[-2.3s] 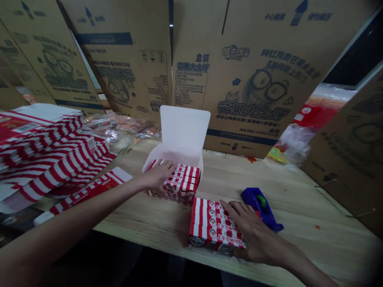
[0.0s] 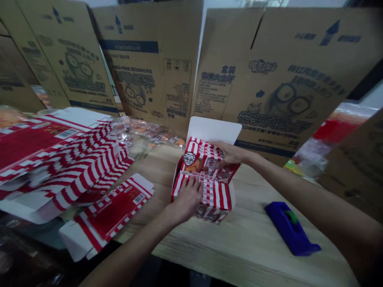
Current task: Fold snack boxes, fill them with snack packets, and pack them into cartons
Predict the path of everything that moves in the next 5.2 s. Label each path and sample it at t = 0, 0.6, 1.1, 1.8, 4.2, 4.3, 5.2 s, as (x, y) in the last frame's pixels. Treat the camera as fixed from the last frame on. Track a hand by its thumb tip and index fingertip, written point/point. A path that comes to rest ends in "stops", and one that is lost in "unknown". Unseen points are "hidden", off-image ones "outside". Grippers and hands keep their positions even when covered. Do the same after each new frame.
red-and-white striped display carton with lid: (203, 191) (203, 191) (203, 191) (203, 191) (207, 200) (211, 202) (215, 209)
bunch of filled striped snack boxes: (208, 162) (189, 161) (191, 164) (195, 162) (247, 191) stops
right hand: (217, 168)/(205, 145) (216, 164)/(204, 146) (221, 161)/(207, 146) (217, 164)/(206, 147) (240, 179)/(229, 169) (239, 180)/(229, 171) (236, 190)/(231, 179)

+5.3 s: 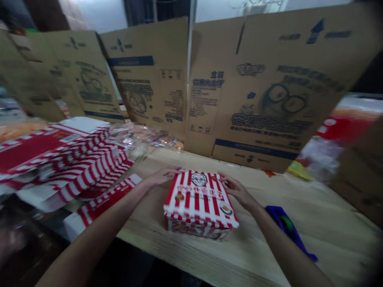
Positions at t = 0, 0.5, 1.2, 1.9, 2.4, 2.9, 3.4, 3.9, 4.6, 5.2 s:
left hand: (182, 176)/(184, 175) (183, 196)/(190, 189) (182, 221)/(185, 197) (183, 216)/(187, 199) (181, 223)/(190, 203) (188, 227)/(193, 208) (214, 232)/(202, 218) (224, 226)/(227, 226) (222, 226)/(227, 223) (207, 230)/(214, 216)
right hand: (224, 189)/(221, 184) (213, 197)/(206, 190) (214, 227)/(211, 201) (220, 217)/(209, 204) (216, 224)/(207, 209) (214, 232)/(209, 214) (217, 234)/(225, 208) (219, 233)/(234, 207) (222, 233)/(231, 211) (221, 234)/(225, 216)

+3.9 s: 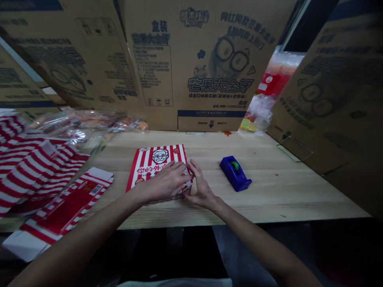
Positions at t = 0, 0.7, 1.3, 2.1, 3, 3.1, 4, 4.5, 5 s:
left hand: (185, 183)/(189, 182) (185, 185)/(189, 180) (172, 192)/(176, 179) (158, 189)/(161, 181) (155, 193)/(155, 186) (154, 190)/(156, 185) (156, 186)/(160, 178) stops
right hand: (184, 191)/(190, 166) (186, 189)/(189, 170) (185, 191)/(184, 176) (178, 187)/(178, 182) (182, 188)/(177, 188) (182, 188)/(177, 187) (245, 176)/(245, 180) (254, 186)/(253, 190) unknown

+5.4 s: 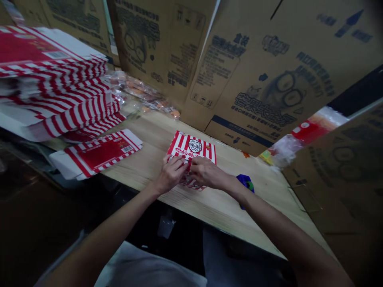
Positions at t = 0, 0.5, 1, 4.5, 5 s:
left hand: (186, 168)/(189, 166) (191, 174)/(189, 166) (190, 170)/(189, 165) (123, 159)/(112, 133) (122, 165)/(114, 141)
right hand: (191, 173)/(193, 175) (193, 169)/(194, 169) (200, 192)/(196, 180) (211, 274)/(222, 267) (170, 218)/(168, 215)

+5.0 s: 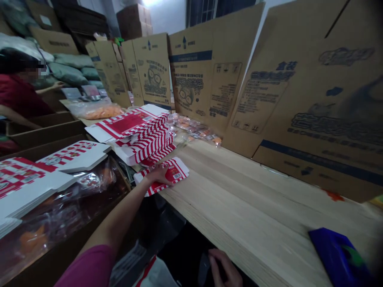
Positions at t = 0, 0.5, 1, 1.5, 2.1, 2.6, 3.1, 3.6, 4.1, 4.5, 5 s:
flat red snack box with striped edges: (163, 175) (179, 171) (221, 228) (230, 236) (239, 236) (232, 264) (230, 286) outside outside outside outside
left hand: (171, 187)/(168, 166) (179, 181)/(173, 157) (217, 249)/(212, 200) (216, 227)/(214, 223) (216, 244)/(216, 254) (220, 224)/(222, 223) (217, 245)/(218, 225) (222, 238)/(219, 235) (225, 242)/(222, 242) (221, 242)/(223, 240) (226, 242)/(221, 247)
right hand: (212, 258)/(210, 254) (208, 244)/(206, 243) (227, 243)/(225, 229) (243, 236)/(238, 229) (252, 233)/(248, 226) (243, 259)/(238, 247) (249, 261)/(248, 248) (252, 264)/(256, 247) (252, 266)/(251, 267) (248, 269)/(249, 265) (255, 266)/(256, 275)

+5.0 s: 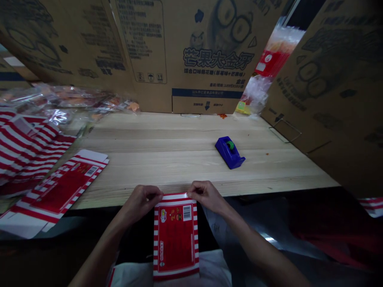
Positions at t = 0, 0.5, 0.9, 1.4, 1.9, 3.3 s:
flat red snack box with striped edges: (176, 236) (177, 236) (180, 222) (179, 222) (183, 231) (168, 219)
left hand: (163, 196)/(161, 203) (166, 200)/(167, 202) (169, 202)/(170, 199) (169, 202)/(168, 201) (173, 200)/(171, 200) (133, 190)/(133, 190)
right hand: (187, 194)/(190, 198) (189, 202)/(187, 201) (247, 155)/(245, 157) (242, 154)/(241, 157) (244, 165)/(244, 170) (185, 170)/(185, 175)

